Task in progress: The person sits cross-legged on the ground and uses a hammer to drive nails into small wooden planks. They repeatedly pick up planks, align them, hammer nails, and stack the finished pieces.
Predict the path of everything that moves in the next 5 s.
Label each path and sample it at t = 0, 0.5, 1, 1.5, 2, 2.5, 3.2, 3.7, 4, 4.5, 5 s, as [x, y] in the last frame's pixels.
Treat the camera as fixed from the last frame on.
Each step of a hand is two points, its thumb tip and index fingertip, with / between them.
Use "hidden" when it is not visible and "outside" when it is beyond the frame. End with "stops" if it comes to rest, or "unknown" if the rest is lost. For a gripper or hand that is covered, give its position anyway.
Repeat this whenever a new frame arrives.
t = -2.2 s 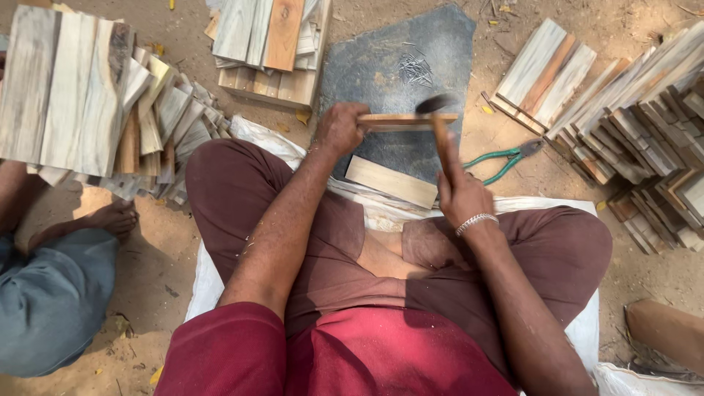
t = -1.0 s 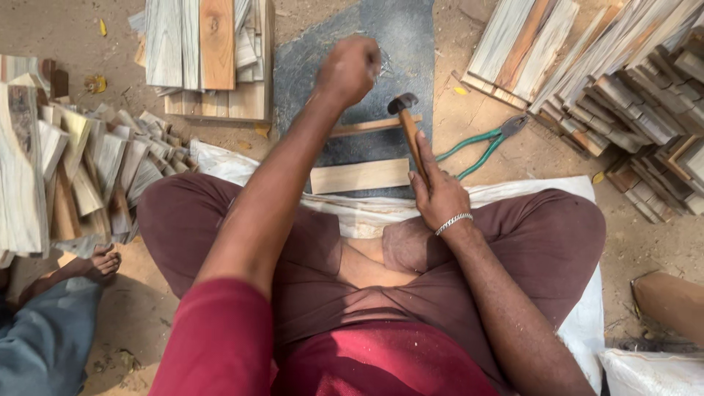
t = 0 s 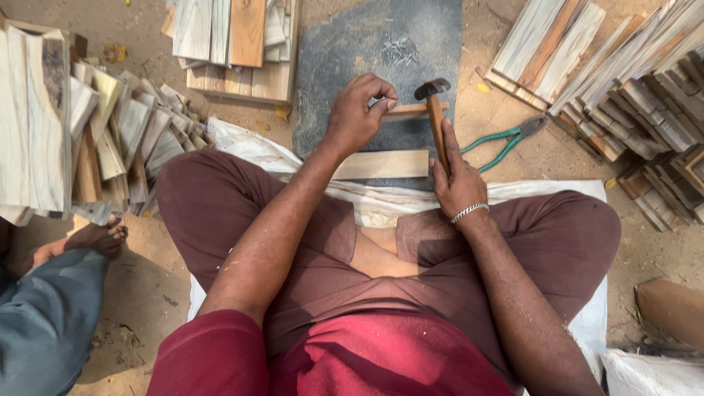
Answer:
claw hammer with wooden handle: [439, 126] [439, 125] [436, 126] [435, 118] [431, 131] [432, 116] [431, 130] [427, 130] [454, 127] [427, 122] [423, 128]
orange-streaked wooden panel with knot: [400, 110] [400, 108] [398, 108] [394, 111] [392, 107] [390, 110] [387, 110] [391, 114] [375, 96] [379, 116] [379, 116]
left hand: [394, 102]/[391, 101] [391, 101]/[390, 104] [390, 104]/[387, 105] [386, 102]/[385, 103] [386, 105]/[385, 106] [383, 106]/[383, 86] [384, 109]/[378, 90] [380, 109]/[379, 102] [360, 110]/[366, 98] [358, 159]/[341, 129] [366, 153]/[342, 123]
right hand: [431, 165]/[450, 123] [431, 161]/[451, 120] [433, 166]/[450, 122] [436, 161]/[452, 116] [431, 170]/[443, 123] [440, 164]/[451, 118] [429, 158]/[437, 123] [429, 164]/[446, 125] [438, 155]/[446, 154] [411, 150]/[426, 130] [414, 159]/[431, 137]

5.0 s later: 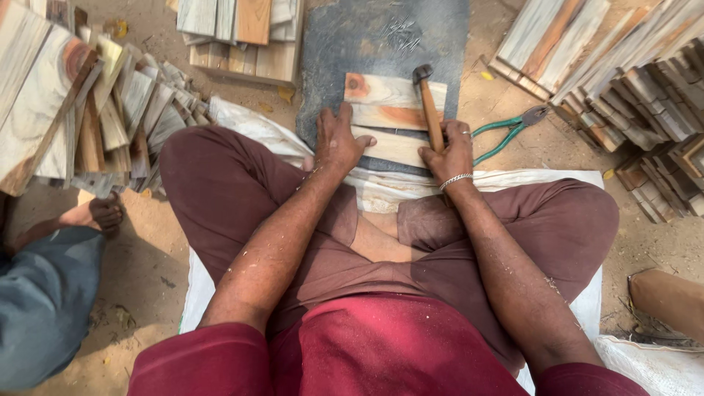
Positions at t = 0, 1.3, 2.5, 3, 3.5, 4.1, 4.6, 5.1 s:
claw hammer with wooden handle: [432, 117] [474, 56] [497, 156] [428, 143] [419, 128] [416, 157] [577, 202] [698, 179]
orange-streaked wooden panel with knot: [394, 102] [394, 102] [409, 117] [408, 99] [406, 96] [406, 99] [468, 92] [485, 113]
pale cream wooden plank: [393, 148] [398, 150] [413, 133] [418, 84] [413, 81] [416, 81] [471, 72] [493, 98]
left hand: [373, 140]/[350, 107] [381, 162]/[388, 131] [357, 129]/[370, 109] [358, 88]/[370, 83] [359, 87]/[369, 80] [359, 94]/[368, 82] [451, 88]/[456, 71] [485, 106]/[490, 91]
right hand: [421, 148]/[440, 126] [481, 81]/[487, 71] [489, 129]/[486, 133] [460, 150]/[476, 96] [470, 152]/[478, 110] [461, 141]/[493, 103] [512, 182]/[563, 144] [530, 186]/[575, 146]

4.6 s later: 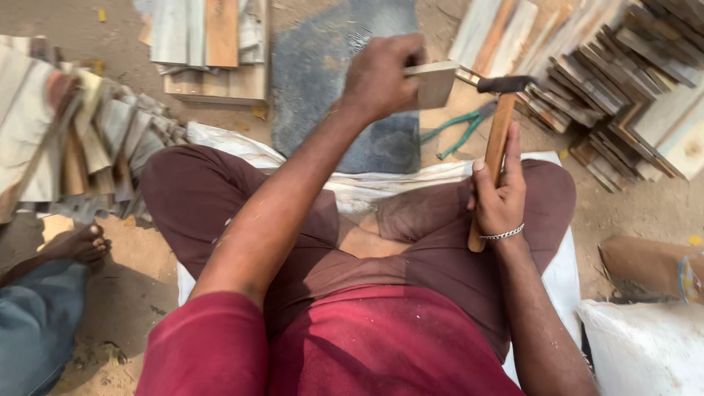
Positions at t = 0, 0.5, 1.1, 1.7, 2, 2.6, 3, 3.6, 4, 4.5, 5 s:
claw hammer with wooden handle: [496, 143] [589, 112] [506, 173] [333, 252] stops
orange-streaked wooden panel with knot: [431, 90] [450, 108] [489, 23] stops
pale cream wooden plank: [431, 72] [454, 94] [524, 33] stops
orange and grey plank pair: [215, 33] [215, 33] [215, 33] [215, 33] [190, 26] [228, 30] [348, 101] [346, 78] [370, 72] stops
grey grained wooden plank: [169, 31] [169, 31] [169, 31] [169, 31] [133, 33] [169, 47] [308, 118] [335, 109] [368, 104] [378, 104] [384, 104]
left hand: [413, 85]/[414, 69] [446, 99]/[449, 85] [458, 100]/[463, 96] [180, 57]/[117, 40] [185, 63]/[131, 63] [239, 72]/[202, 84] [356, 144]/[335, 149] [391, 124]/[357, 117] [363, 141]/[338, 59] [375, 133]/[341, 68] [351, 127]/[339, 111]
right hand: [478, 164]/[518, 125] [495, 166]/[530, 125] [440, 203]/[453, 181] [355, 148]/[364, 118] [236, 78]/[260, 49] [263, 67]/[285, 36] [374, 132]/[387, 102] [375, 71]/[372, 51] [400, 99]/[423, 67] [409, 79]/[432, 51] [413, 113]/[429, 82]

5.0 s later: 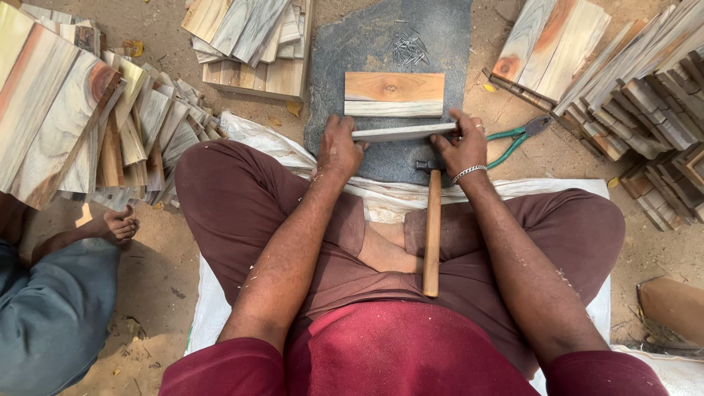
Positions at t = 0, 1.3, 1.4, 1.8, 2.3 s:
claw hammer with wooden handle: [433, 223] [468, 214] [473, 206] [473, 164] [467, 170]
left hand: [367, 146]/[356, 128] [367, 87]/[371, 79] [382, 113]/[387, 105] [400, 133]/[399, 133] [400, 131]/[400, 134]
right hand: [432, 138]/[452, 107] [450, 229]/[459, 205] [455, 223]/[460, 206] [457, 189]/[458, 182] [455, 195]/[453, 190]

